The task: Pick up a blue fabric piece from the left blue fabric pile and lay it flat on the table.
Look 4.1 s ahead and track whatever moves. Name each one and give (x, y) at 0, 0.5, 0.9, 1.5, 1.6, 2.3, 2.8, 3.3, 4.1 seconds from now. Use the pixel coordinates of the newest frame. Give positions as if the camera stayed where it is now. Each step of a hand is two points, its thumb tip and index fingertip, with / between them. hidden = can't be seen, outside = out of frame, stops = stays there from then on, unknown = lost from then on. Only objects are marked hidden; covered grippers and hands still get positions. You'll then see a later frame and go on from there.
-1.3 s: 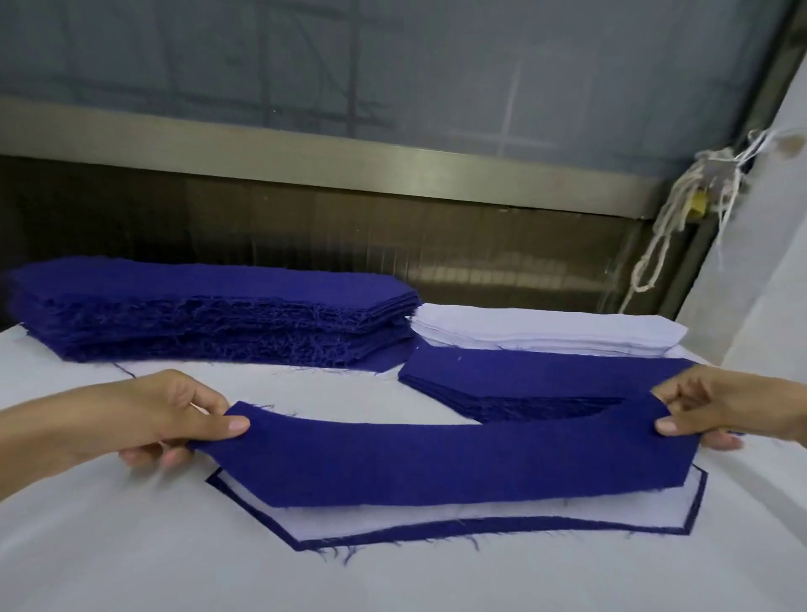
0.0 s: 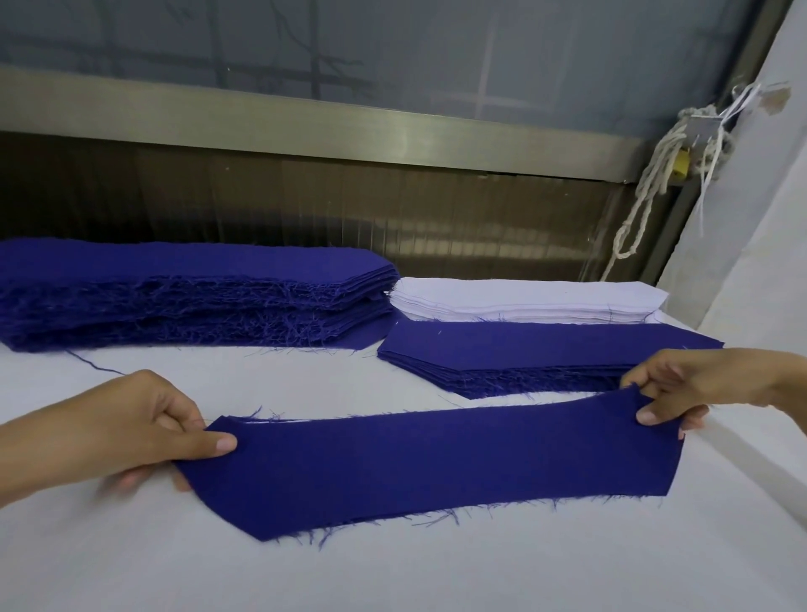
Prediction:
blue fabric piece: (448, 459) (450, 458) (447, 456) (447, 457) (448, 457) (456, 459) (459, 391) (517, 329) (545, 343)
left hand: (235, 441)/(200, 469) (235, 430)/(208, 458) (234, 428)/(207, 452) (236, 435)/(177, 436) (243, 442)/(178, 442) (256, 427)/(252, 429) (237, 386)/(251, 376) (345, 328)/(347, 336) (406, 330)/(398, 340)
right hand: (633, 420)/(617, 420) (630, 420)/(615, 417) (644, 432)/(663, 415) (624, 401)/(662, 417) (622, 414)/(653, 415) (635, 431)/(653, 430) (667, 381)/(652, 383) (682, 314)/(716, 317) (686, 330)/(695, 339)

